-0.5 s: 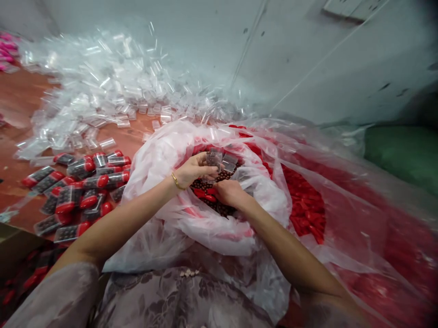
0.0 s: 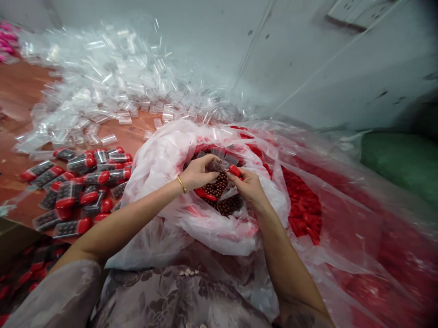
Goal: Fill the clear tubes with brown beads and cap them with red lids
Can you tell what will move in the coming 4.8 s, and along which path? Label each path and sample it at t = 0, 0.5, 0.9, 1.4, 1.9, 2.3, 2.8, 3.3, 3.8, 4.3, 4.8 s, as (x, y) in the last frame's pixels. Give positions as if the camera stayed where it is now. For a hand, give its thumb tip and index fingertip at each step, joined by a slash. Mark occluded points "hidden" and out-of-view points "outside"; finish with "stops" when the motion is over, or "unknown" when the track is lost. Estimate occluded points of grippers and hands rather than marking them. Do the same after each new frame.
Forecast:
clear plastic tube: (221, 166) (218, 169) (219, 172) (219, 171) (216, 172) (225, 173) (229, 190) (203, 159) hidden hidden hidden
red lid: (235, 170) (235, 168) (241, 167) (233, 165) (225, 168) (233, 171) (237, 188) (213, 153) hidden hidden hidden
left hand: (218, 176)/(222, 167) (219, 179)/(222, 170) (224, 182)/(224, 174) (229, 182)/(224, 175) (229, 178)/(221, 177) (228, 184)/(224, 179) (227, 193)/(225, 189) (215, 165)/(208, 162) (186, 173)/(183, 173) (200, 183)/(199, 181) (211, 184)/(208, 182)
right hand: (227, 173)/(227, 175) (226, 171)/(223, 167) (244, 163)/(233, 170) (235, 172)/(230, 163) (230, 178)/(223, 164) (239, 179)/(231, 168) (242, 156)/(224, 151) (223, 166)/(216, 172) (211, 182)/(210, 168) (224, 180)/(221, 167) (212, 199)/(210, 201)

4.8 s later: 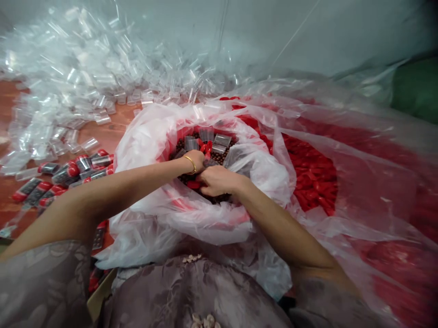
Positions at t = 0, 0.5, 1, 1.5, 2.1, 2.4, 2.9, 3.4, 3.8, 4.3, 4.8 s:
clear plastic tube: hidden (208, 165) (213, 165) (214, 161) (215, 155) (211, 152) (208, 158) (208, 157) (206, 154) (202, 159) (203, 165)
red lid: hidden (220, 149) (227, 150) (226, 142) (230, 136) (232, 133) (229, 141) (229, 153) (215, 145) (209, 156) (210, 161)
left hand: (202, 171)/(200, 169) (197, 172)/(200, 172) (201, 175)/(202, 175) (202, 180)/(205, 182) (217, 168)/(217, 163) (218, 164)/(219, 152) (219, 168)/(216, 163) (214, 167)/(212, 165) (216, 161)/(211, 159) (213, 165)/(207, 166) (208, 174)/(204, 171)
right hand: (203, 188)/(202, 189) (228, 155)/(222, 156) (228, 155)/(222, 158) (231, 150)/(225, 151) unknown

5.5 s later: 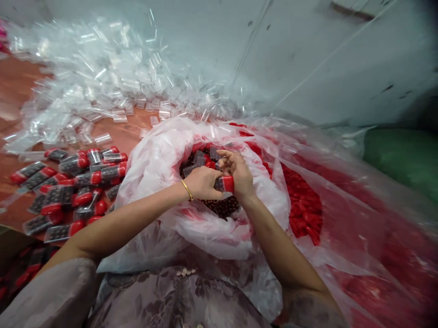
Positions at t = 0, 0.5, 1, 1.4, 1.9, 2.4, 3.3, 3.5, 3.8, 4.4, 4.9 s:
clear plastic tube: (219, 184) (222, 175) hidden hidden hidden hidden hidden hidden hidden hidden hidden
red lid: (228, 184) (231, 174) (102, 160) hidden hidden hidden hidden hidden hidden hidden hidden
clear plastic tube: hidden hidden (206, 183) hidden hidden hidden (224, 168) (224, 168) (223, 170) (220, 179) (214, 182)
red lid: hidden hidden hidden hidden (226, 158) (228, 157) (253, 153) (243, 161) (230, 164) (229, 177) (220, 179)
left hand: (222, 193)/(219, 187) (224, 181)/(219, 175) (116, 159)/(111, 155) (209, 185)/(204, 181) (205, 179)/(208, 181) unknown
right hand: (238, 149)/(219, 154) (251, 143)/(219, 148) (225, 172)/(219, 169) (216, 170)/(214, 170) (231, 164)/(230, 159) (233, 163)/(230, 159) (258, 152)/(245, 158) (252, 159)/(238, 166) (236, 167)/(224, 159) (234, 178)/(221, 171) (226, 181)/(215, 178)

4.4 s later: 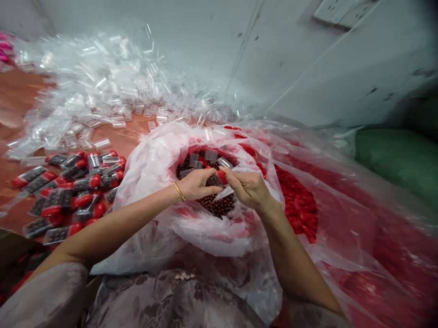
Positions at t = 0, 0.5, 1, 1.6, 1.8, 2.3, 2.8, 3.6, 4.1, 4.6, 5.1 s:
clear plastic tube: (214, 179) (209, 183) (212, 183) (212, 185) (212, 187) (213, 183) (211, 190) (173, 165) hidden hidden hidden
red lid: (222, 177) (214, 179) (220, 181) (216, 184) (214, 186) (218, 182) (216, 188) (180, 159) hidden hidden hidden
clear plastic tube: hidden hidden hidden hidden hidden hidden hidden hidden (188, 172) (198, 172) (210, 171)
red lid: hidden hidden hidden hidden hidden hidden hidden (209, 171) (207, 169) (205, 168) (227, 150)
left hand: (223, 189)/(219, 183) (214, 192)/(211, 188) (216, 193)/(212, 190) (211, 190)/(211, 185) (210, 193)/(211, 188) (215, 190)/(212, 188) (211, 194)/(209, 189) (190, 171)/(182, 166) (147, 164)/(143, 155) (190, 184)/(190, 179) (213, 186)/(213, 183)
right hand: (226, 177)/(215, 171) (219, 181)/(210, 178) (219, 157)/(207, 166) (210, 162)/(205, 170) (209, 164)/(198, 165) (230, 148)/(197, 149) (210, 154)/(193, 163) (221, 153)/(211, 156) (203, 176)/(200, 175) (210, 171)/(207, 167) (229, 156)/(225, 149)

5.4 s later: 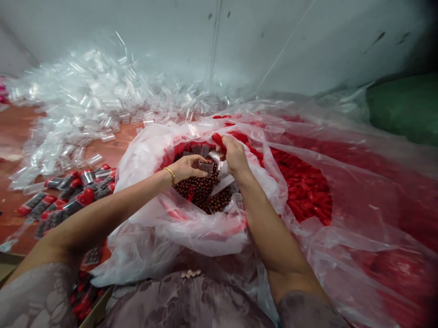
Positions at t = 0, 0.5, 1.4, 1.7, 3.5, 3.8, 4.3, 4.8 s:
clear plastic tube: (206, 167) (190, 174) (186, 174) (185, 175) (91, 192) hidden hidden hidden
red lid: (218, 139) (204, 146) (190, 165) (188, 169) (95, 184) hidden hidden hidden
clear plastic tube: hidden hidden hidden hidden (192, 184) (192, 184) (193, 180) (195, 175)
red lid: hidden hidden hidden hidden (197, 164) (199, 161) (213, 149) (212, 147)
left hand: (211, 177)/(209, 166) (197, 178)/(192, 173) (195, 179)/(192, 175) (193, 179)/(190, 178) (108, 191)/(97, 190) (144, 174)/(143, 166) (193, 184)/(191, 185) (206, 180)/(206, 179)
right hand: (221, 136)/(218, 146) (208, 154)/(207, 149) (202, 171)/(191, 157) (200, 176)/(190, 161) (202, 168)/(203, 165) (205, 163)/(203, 160) (217, 155)/(212, 153) (218, 154)/(213, 151)

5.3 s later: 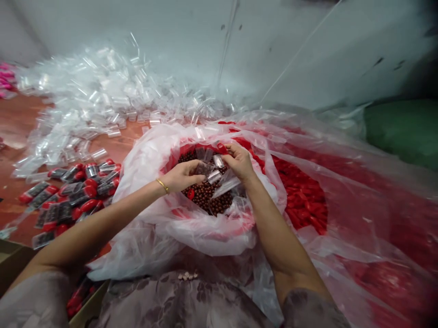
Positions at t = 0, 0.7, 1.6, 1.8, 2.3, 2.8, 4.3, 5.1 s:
clear plastic tube: (203, 169) (192, 177) (189, 183) (192, 187) (198, 200) (152, 190) hidden hidden
red lid: (222, 149) (208, 167) (198, 179) (199, 183) (204, 198) (160, 181) hidden hidden
clear plastic tube: hidden hidden hidden hidden hidden (184, 177) (204, 166) (214, 166)
red lid: hidden hidden hidden hidden hidden hidden (222, 160) (239, 155)
left hand: (207, 180)/(210, 172) (202, 184)/(199, 183) (200, 189)/(193, 191) (203, 199)/(196, 193) (195, 205)/(194, 200) (172, 190)/(166, 189) (202, 175)/(195, 170) (210, 172)/(212, 167)
right hand: (222, 157)/(219, 152) (200, 179)/(206, 176) (206, 188)/(191, 173) (203, 188)/(195, 179) (190, 167)/(179, 168) (216, 148)/(201, 160) (214, 160)/(214, 160) (225, 151)/(232, 155)

